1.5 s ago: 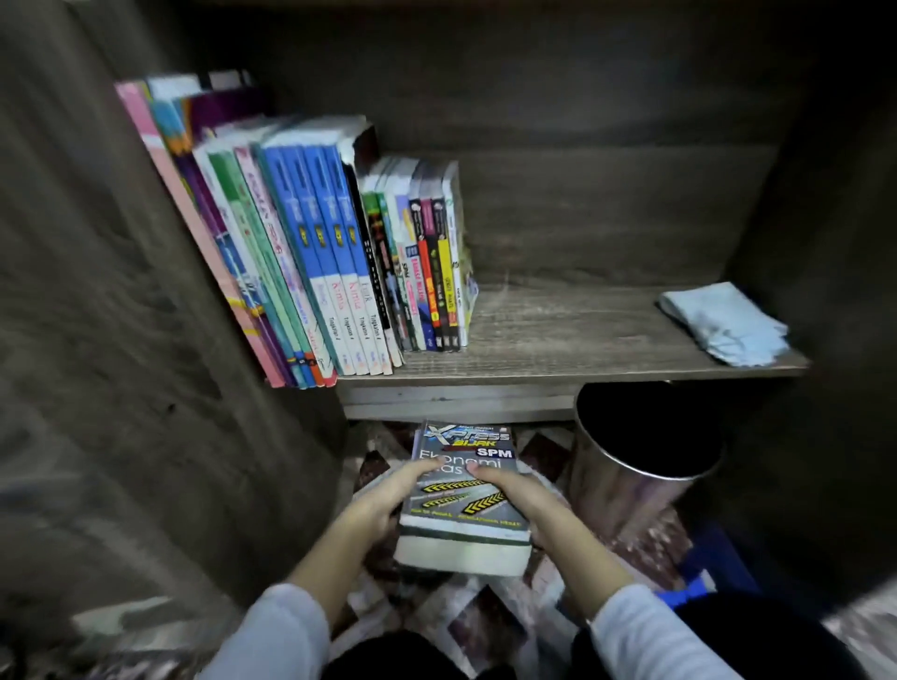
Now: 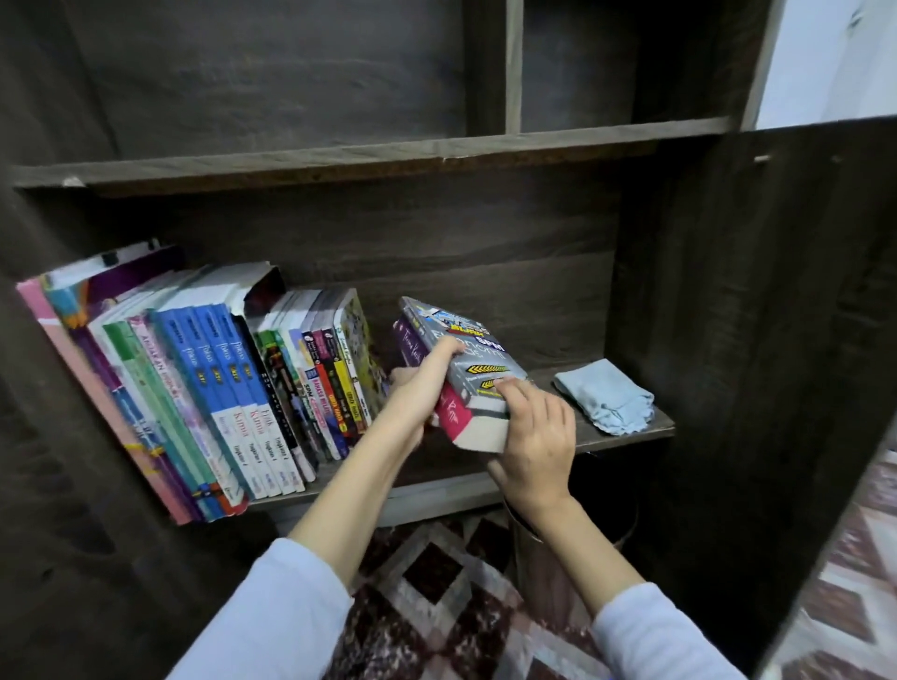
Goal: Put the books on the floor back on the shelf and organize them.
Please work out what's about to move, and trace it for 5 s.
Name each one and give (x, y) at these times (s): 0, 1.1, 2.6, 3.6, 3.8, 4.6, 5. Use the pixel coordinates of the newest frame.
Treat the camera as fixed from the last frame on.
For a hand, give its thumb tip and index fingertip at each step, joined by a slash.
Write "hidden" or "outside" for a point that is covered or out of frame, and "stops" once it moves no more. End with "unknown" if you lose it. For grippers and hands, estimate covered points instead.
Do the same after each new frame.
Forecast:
grey Ekonomi Asas book: (469, 351) (519, 478) (508, 432) stops
thick purple novel: (448, 404) (556, 424) (490, 399) (490, 399) (490, 399) (490, 399) (498, 409)
thin comic book with pink back cover: hidden (484, 391) (370, 331) (367, 355) (370, 352) (357, 300) (357, 300)
left hand: (465, 333)/(457, 364) (476, 416)/(461, 401) (393, 307)/(365, 282) (374, 380)/(345, 311) (369, 374)/(339, 315) (400, 370)/(396, 350) (502, 416)/(496, 441)
right hand: (486, 428)/(503, 374) (528, 411)/(604, 420) (407, 382)/(415, 350) (366, 456)/(376, 400) (369, 443)/(382, 416) (502, 372)/(501, 366) (525, 402)/(554, 414)

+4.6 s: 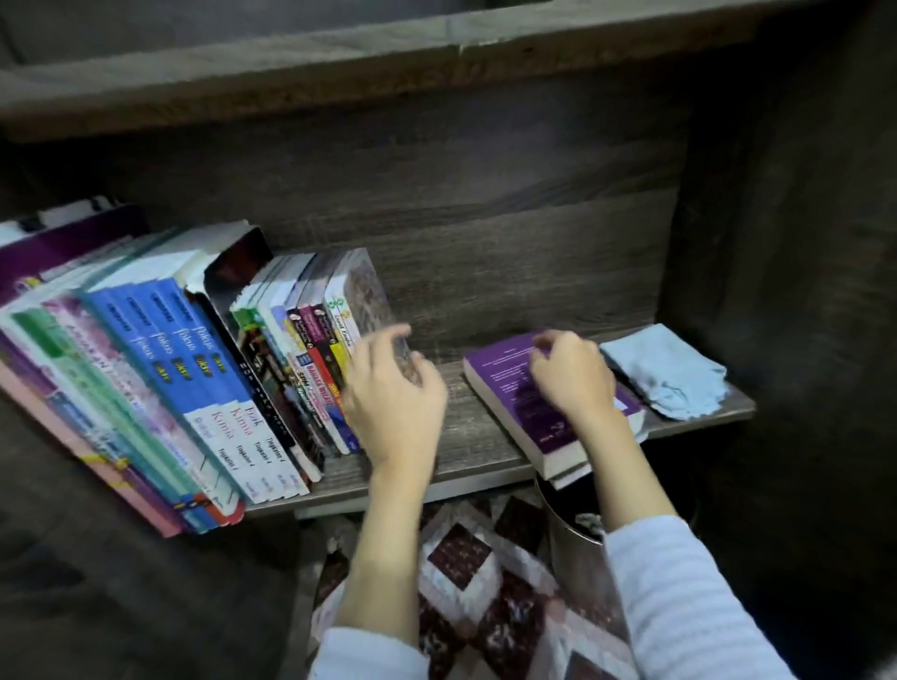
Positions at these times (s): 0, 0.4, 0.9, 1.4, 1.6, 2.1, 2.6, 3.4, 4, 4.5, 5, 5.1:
grey Ekonomi Asas book: (572, 477) (572, 477) (572, 477) (572, 477) (572, 477) (572, 477) (572, 477) (565, 410) (542, 411) (547, 428) (520, 313) (504, 301)
thick purple novel: (530, 402) (539, 399) (522, 388) (432, 320) (376, 366) (385, 366) (384, 348) (405, 325) stops
left hand: (412, 354)/(407, 328) (542, 404)/(534, 432) (490, 406)/(491, 409) (366, 313)/(355, 279) (423, 378)/(365, 282) (403, 367)/(366, 299) (399, 342)/(362, 285) (414, 328)/(394, 279) (476, 389)/(468, 366) (503, 423)/(504, 421) (463, 322)/(441, 293) (449, 284)/(433, 245)
right hand: (540, 349)/(537, 339) (568, 383)/(602, 395) (541, 381)/(539, 391) (427, 375)/(468, 341) (393, 443)/(419, 379) (418, 461)/(421, 404) (430, 415)/(426, 388) (504, 381)/(493, 361) (548, 383)/(576, 368) (565, 412)/(581, 409) (519, 353)/(533, 300) (501, 346)/(517, 308)

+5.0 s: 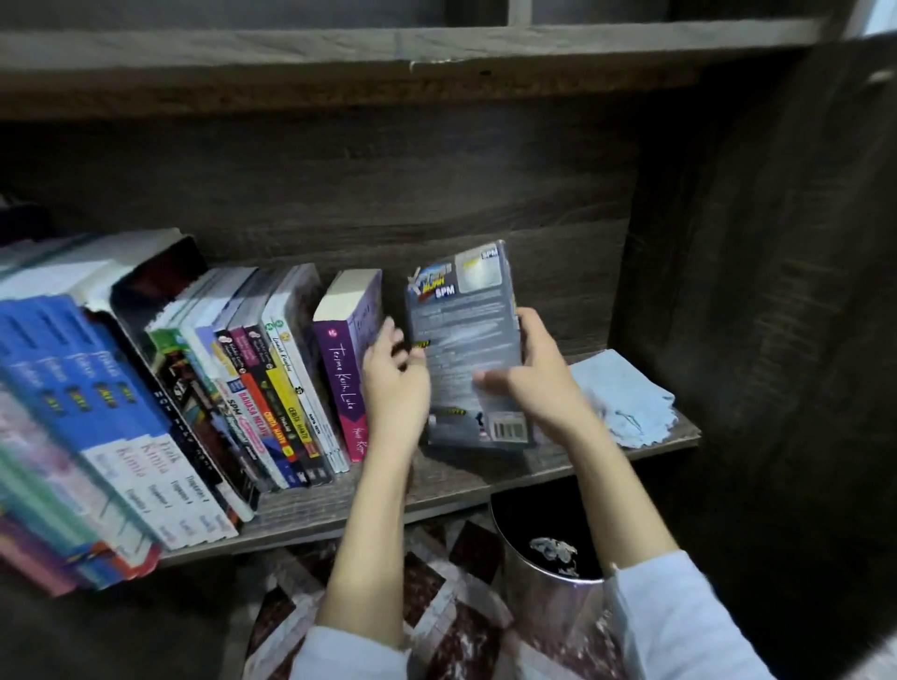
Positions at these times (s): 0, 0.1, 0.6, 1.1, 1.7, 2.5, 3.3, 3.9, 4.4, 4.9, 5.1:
grey Ekonomi Asas book: (467, 348) (452, 333) (368, 373) (363, 359) stops
left hand: (414, 346)/(392, 314) (398, 307)/(382, 266) (377, 367)/(346, 301) (366, 370)/(331, 305) (363, 356)/(330, 297) (329, 403)/(269, 289) (315, 435)/(256, 371) (332, 502)/(253, 371) (344, 492)/(264, 374) (324, 476)/(260, 381) (321, 447)/(255, 371)
right hand: (471, 381)/(486, 326) (453, 373)/(470, 333) (367, 425)/(370, 373) (367, 463)/(372, 383) (377, 449)/(378, 375) (336, 460)/(382, 366) (310, 459)/(373, 358) (329, 463)/(370, 356) (364, 452)/(373, 355) (359, 447)/(367, 353) (399, 420)/(393, 341)

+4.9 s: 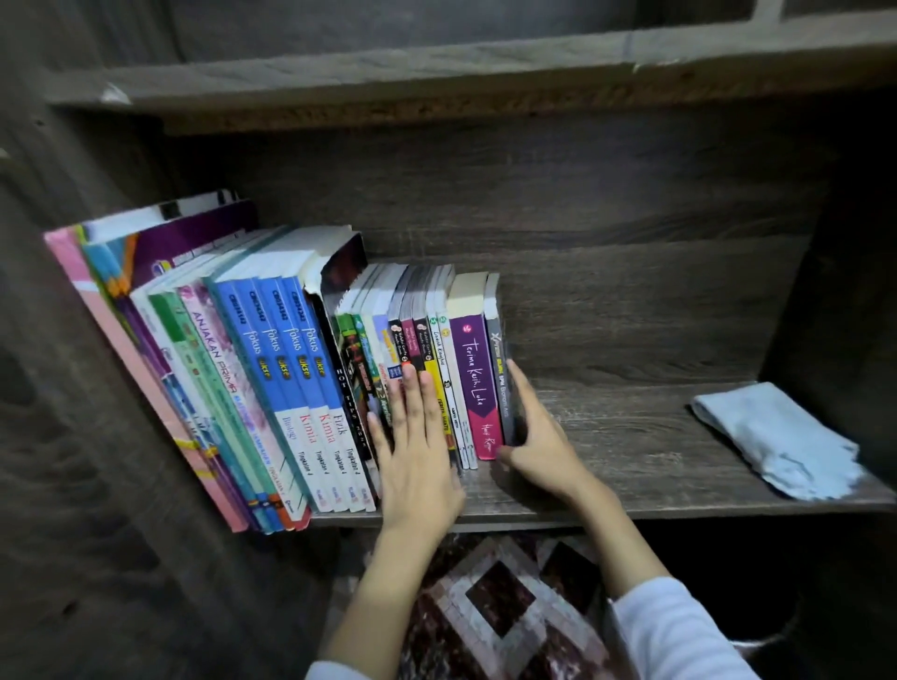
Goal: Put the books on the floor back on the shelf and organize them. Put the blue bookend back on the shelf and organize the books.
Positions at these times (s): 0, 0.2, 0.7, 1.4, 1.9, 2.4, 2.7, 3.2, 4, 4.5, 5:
blue metal bookend: hidden hidden hidden outside outside outside outside outside (895, 621) (722, 451) (667, 419)
left hand: (452, 469)/(416, 370) (465, 442)/(421, 360) (677, 396)/(640, 294) (870, 621)/(844, 547) outside outside outside outside (693, 612)/(711, 583) (586, 469)/(593, 456) (560, 433)/(553, 425)
right hand: (489, 447)/(505, 354) (535, 426)/(536, 345) (758, 433)/(739, 370) outside outside outside outside outside outside (798, 349)/(797, 326) (709, 342)/(710, 330)

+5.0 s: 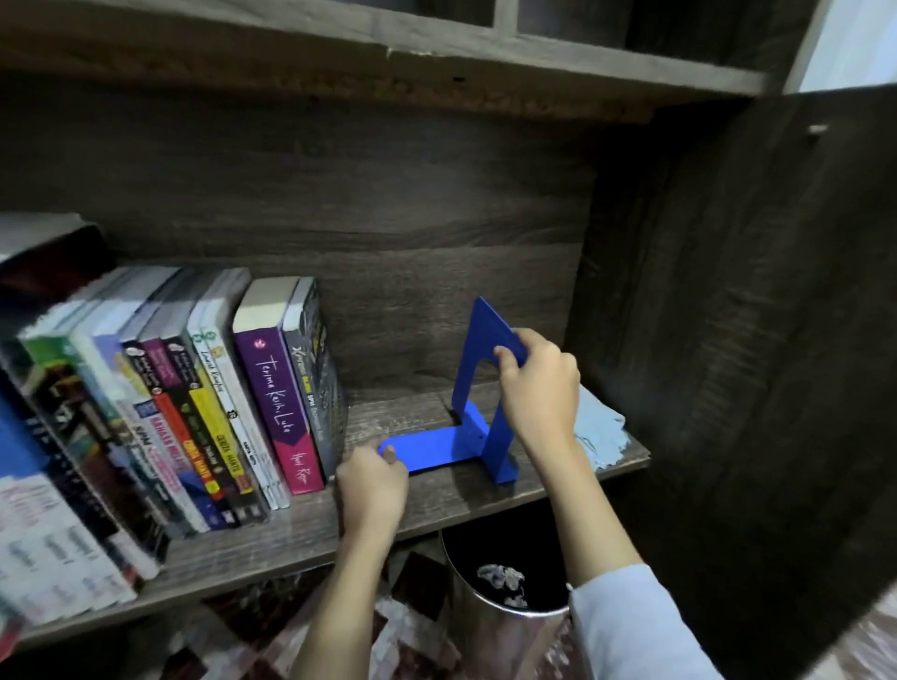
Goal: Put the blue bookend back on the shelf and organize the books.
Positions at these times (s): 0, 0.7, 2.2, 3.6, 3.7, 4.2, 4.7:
grey Ekonomi Asas book: (317, 376) (317, 376) (314, 358) (387, 346) (385, 345) (412, 372) (411, 369)
thick purple novel: (278, 395) (278, 395) (273, 369) (359, 353) (357, 352) (380, 379) (379, 379)
thin comic book with pink back cover: (244, 400) (244, 400) (235, 357) (333, 351) (331, 350) (357, 361) (360, 381)
thin white-spined comic with yellow cover: (230, 402) (230, 402) (220, 357) (321, 351) (319, 351) (333, 342) (330, 367)
blue metal bookend: (479, 418) (432, 410) (435, 405) (409, 362) (408, 361) (300, 461) (306, 460)
left hand: (383, 448)/(378, 440) (399, 452)/(408, 437) (337, 412)/(223, 404) (395, 386)/(322, 390) (398, 382)/(319, 387) (333, 376)/(330, 369) (280, 407)/(292, 377)
right hand: (503, 342)/(506, 330) (430, 361)/(439, 350) (447, 439)/(452, 426) (396, 453)/(403, 425) (398, 454)/(403, 424) (355, 461)/(412, 416) (340, 446)/(409, 407)

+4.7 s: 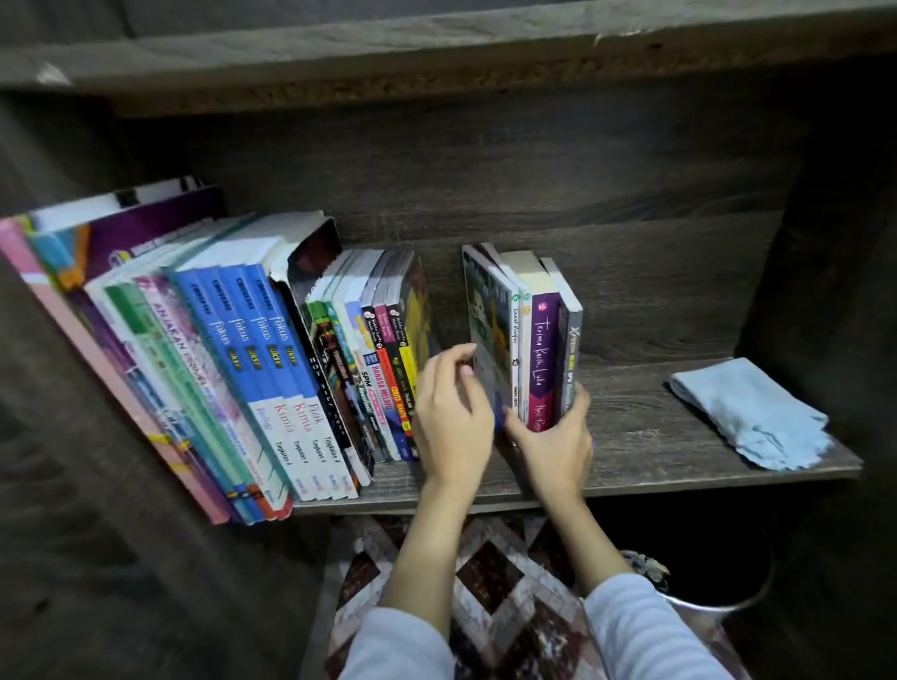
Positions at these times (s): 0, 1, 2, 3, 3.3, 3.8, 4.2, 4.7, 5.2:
grey Ekonomi Asas book: (570, 344) (568, 343) (500, 343) (490, 352) stops
thick purple novel: (541, 351) (540, 350) (477, 350) (461, 360) (452, 363) stops
thin comic book with pink back cover: (524, 351) (525, 351) (466, 352) (450, 356) (438, 359) (436, 355) stops
thin white-spined comic with yellow cover: (498, 336) (496, 337) (454, 338) (430, 346) stops
bunch of red, black and yellow paperbacks: (395, 365) (395, 365) (415, 345) (400, 369) (397, 367) (397, 366) (396, 366) (400, 355) (400, 355)
blue metal bookend: (472, 416) (484, 416) (531, 413) (513, 396) (513, 394) (508, 375) (509, 375) stops
left hand: (462, 366)/(471, 343) (452, 389)/(372, 359) (435, 369)/(413, 369) (434, 377)/(384, 350) (435, 379)/(379, 350) (434, 378)/(377, 350) (435, 383)/(377, 348) (429, 374)/(362, 342) (438, 381)/(372, 349)
right hand: (504, 408)/(566, 380) (507, 406)/(572, 378) (453, 414)/(509, 367) (490, 434)/(497, 365) (500, 413)/(495, 371) (499, 412)/(509, 362) (507, 425)/(497, 381) (499, 418)/(492, 377) (508, 435)/(500, 395)

